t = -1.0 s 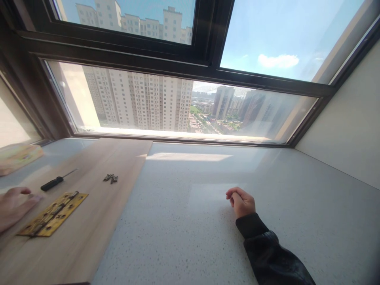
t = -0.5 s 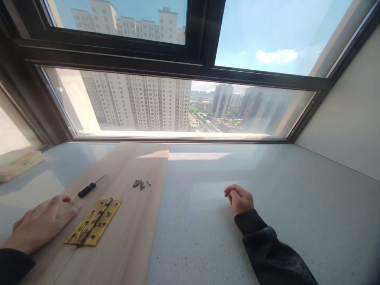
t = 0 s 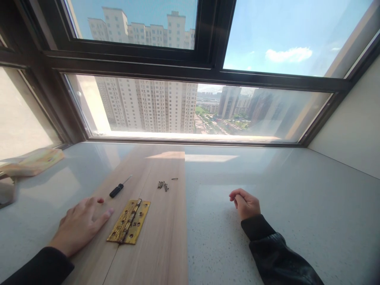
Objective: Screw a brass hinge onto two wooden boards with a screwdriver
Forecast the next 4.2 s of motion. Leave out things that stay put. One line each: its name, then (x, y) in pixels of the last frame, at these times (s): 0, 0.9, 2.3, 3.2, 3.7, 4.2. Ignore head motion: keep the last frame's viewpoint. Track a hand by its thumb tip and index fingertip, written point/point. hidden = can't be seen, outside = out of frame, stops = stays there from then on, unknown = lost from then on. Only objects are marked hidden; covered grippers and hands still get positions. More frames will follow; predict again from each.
pair of light wooden boards: (135, 206) (194, 218) stops
small black-handled screwdriver: (119, 188) (119, 188) (167, 198) stops
small metal screw: hidden hidden (217, 196) (218, 195) (201, 211) (200, 214)
brass hinge: (129, 221) (196, 236) stops
left hand: (108, 207)/(102, 204) (160, 246)/(151, 224) (172, 208)/(169, 199) (165, 206)/(168, 197) stops
right hand: (236, 197)/(230, 198) (235, 197)/(229, 197) (221, 197)/(220, 198) (221, 195)/(221, 198) (208, 211)/(203, 212) (207, 213)/(202, 216)

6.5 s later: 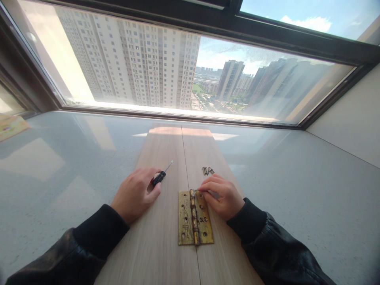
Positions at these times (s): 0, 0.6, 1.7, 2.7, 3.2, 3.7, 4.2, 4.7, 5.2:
small metal screw: (197, 190) (197, 193) (184, 191) (183, 197) (183, 194) stops
right hand: (206, 192)/(199, 193) (206, 194)/(199, 196) (187, 191)/(184, 191) (188, 200)/(187, 205) (189, 194)/(188, 197) (184, 193)/(185, 192) (185, 192)/(185, 191) (185, 195)/(184, 194) (184, 196)/(187, 190)

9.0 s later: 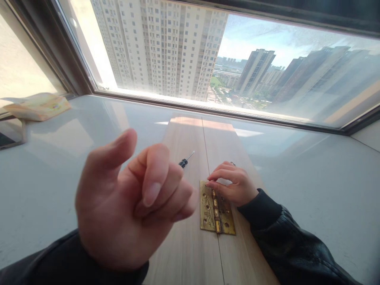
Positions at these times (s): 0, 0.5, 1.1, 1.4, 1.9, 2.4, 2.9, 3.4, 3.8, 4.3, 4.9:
left hand: (143, 148)/(155, 190) (181, 167)/(178, 160) (183, 171)/(183, 166) stops

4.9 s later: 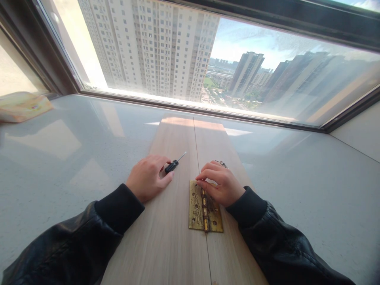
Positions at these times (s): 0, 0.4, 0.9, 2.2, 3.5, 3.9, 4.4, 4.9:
small black-handled screwdriver: (173, 165) (173, 165) (173, 165) (215, 165) (211, 170) (208, 172) stops
left hand: (172, 172)/(172, 166) (172, 173)/(172, 166) (172, 172)/(169, 168) (180, 171)/(181, 168) (181, 175)/(184, 177) stops
right hand: (199, 182)/(198, 183) (200, 183)/(196, 181) (200, 183)/(199, 183) (213, 172)/(221, 148) (210, 176)/(212, 155) (207, 178)/(206, 158) (207, 174)/(207, 154) (211, 175)/(206, 155)

